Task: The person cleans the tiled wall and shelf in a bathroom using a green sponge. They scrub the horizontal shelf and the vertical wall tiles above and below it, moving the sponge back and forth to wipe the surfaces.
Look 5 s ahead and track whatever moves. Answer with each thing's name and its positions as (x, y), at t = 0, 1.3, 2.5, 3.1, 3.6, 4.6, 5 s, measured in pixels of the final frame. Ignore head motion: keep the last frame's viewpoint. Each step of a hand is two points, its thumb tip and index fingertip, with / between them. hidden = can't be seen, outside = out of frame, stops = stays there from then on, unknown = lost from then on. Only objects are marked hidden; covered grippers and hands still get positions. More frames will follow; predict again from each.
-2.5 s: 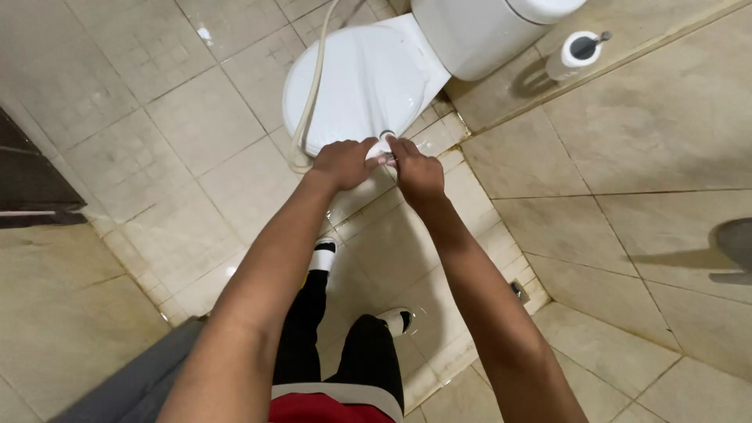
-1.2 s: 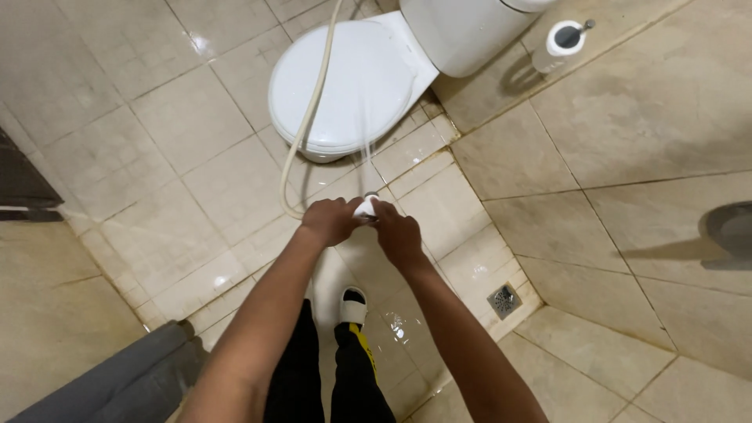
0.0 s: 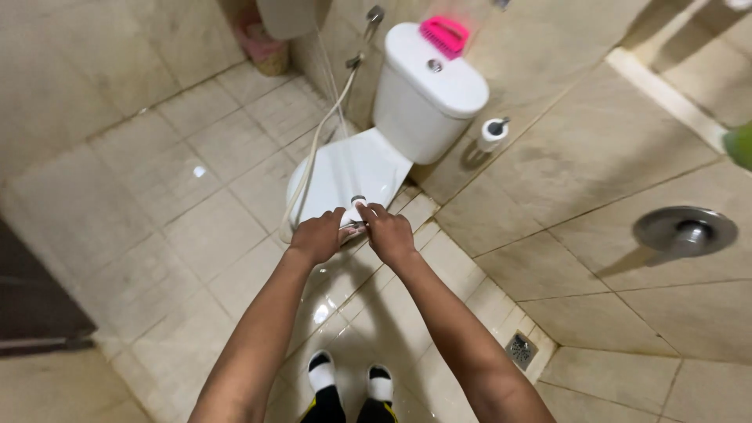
white bidet sprayer with hose: (355, 211) (384, 130) outside outside outside (329, 25) (324, 34)
left hand: (350, 230)/(340, 213) (383, 154)/(377, 122) outside outside outside (327, 21)/(323, 10) (324, 30)/(319, 22)
right hand: (366, 228)/(360, 203) (390, 154)/(387, 120) outside outside outside (337, 22)/(329, 13) (330, 28)/(325, 21)

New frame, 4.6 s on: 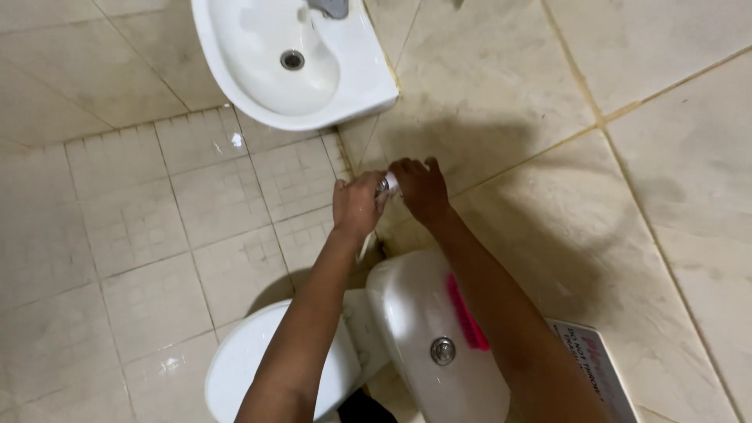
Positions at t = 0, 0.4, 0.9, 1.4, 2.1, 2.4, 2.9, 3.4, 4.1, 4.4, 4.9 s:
white bidet sprayer with hose: (387, 184) (377, 185) (376, 195) (395, 180) (428, 153) stops
left hand: (383, 194)/(382, 176) (377, 195)/(374, 178) (382, 208)/(375, 184) (396, 231)/(393, 175) outside/(697, 391) outside outside outside outside outside outside
right hand: (400, 186)/(392, 172) (389, 182)/(384, 173) (385, 199)/(378, 177) (405, 211)/(405, 171) (639, 419)/(709, 381) outside outside outside outside outside outside

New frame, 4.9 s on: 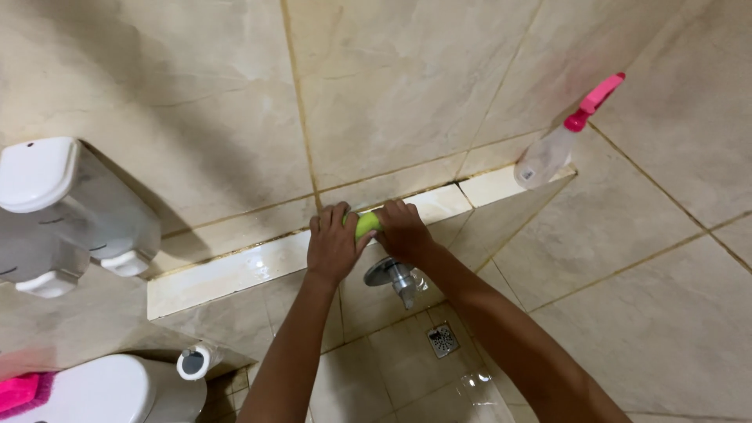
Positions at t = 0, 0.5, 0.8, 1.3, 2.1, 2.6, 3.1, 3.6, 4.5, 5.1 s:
green sponge: (367, 223) (369, 226) (366, 229) (368, 231) (216, 305) (206, 310) (271, 264) (302, 220) (338, 201) (328, 208)
left hand: (375, 234)/(355, 216) (373, 236)/(357, 225) (370, 236)/(357, 227) (367, 243)/(358, 228) (185, 322)/(187, 312) (177, 333)/(169, 310) (282, 310)/(253, 263) (287, 230)/(285, 232) (320, 241)/(314, 192) (303, 218)/(297, 213)
right hand: (377, 237)/(379, 218) (378, 235)/(378, 219) (381, 231)/(370, 219) (384, 243)/(374, 220) (219, 312)/(206, 305) (207, 353)/(198, 305) (282, 279)/(260, 256) (312, 248)/(315, 210) (367, 218)/(357, 192) (344, 223)/(332, 195)

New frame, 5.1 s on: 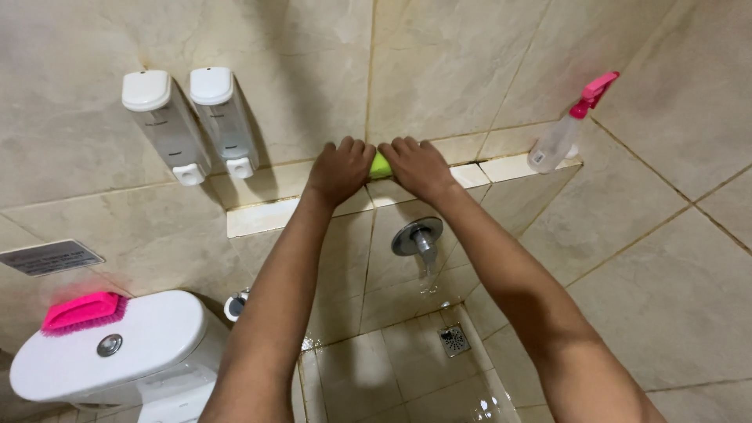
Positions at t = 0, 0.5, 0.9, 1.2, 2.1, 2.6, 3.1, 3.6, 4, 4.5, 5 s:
green sponge: (378, 165) (383, 54) outside outside outside (412, 35) (400, 94) (395, 126) (326, 8) (288, 8) (291, 104)
left hand: (363, 163)/(360, 156) (365, 69)/(370, 23) outside outside outside (405, 40)/(406, 15) (395, 103)/(396, 81) (383, 159)/(386, 121) (290, 46)/outside (278, 47)/outside (287, 134)/(270, 101)
right hand: (392, 170)/(386, 147) (395, 78)/(392, 27) (438, 2)/outside outside (426, 9)/outside (418, 56)/(413, 25) (407, 117)/(403, 86) (409, 146)/(398, 120) (358, 53)/(340, 3) (319, 46)/outside (315, 122)/(294, 92)

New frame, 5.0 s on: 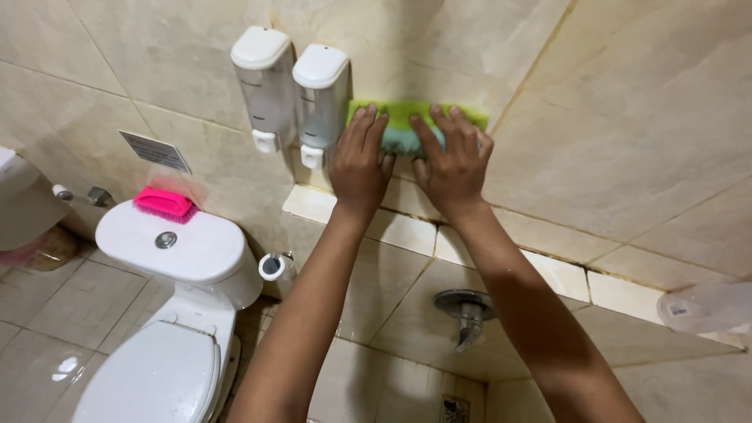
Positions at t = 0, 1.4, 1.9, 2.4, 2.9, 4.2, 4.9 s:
green sponge: (407, 127) outside outside (697, 138) (655, 173) (555, 257) (555, 198)
left hand: (388, 154)/(384, 116) (688, 93)/outside (691, 122)/outside (653, 154)/(700, 117) (617, 189)/(652, 158) (527, 270)/(548, 246) unknown
right hand: (423, 155)/(415, 117) outside (730, 138)/outside (681, 166)/(731, 129) (645, 196)/(683, 166) (558, 284)/(568, 251) unknown

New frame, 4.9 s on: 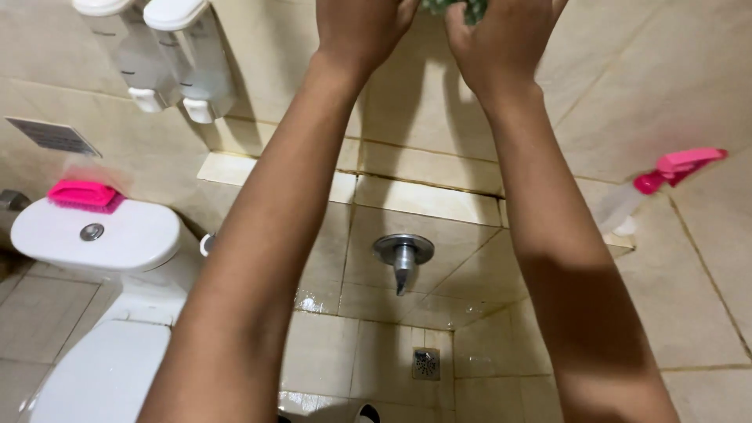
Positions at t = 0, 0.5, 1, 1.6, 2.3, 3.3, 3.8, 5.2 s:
green sponge: (439, 120) (419, 55) (389, 121) (362, 169) (281, 178) (235, 169) (303, 177) (386, 194)

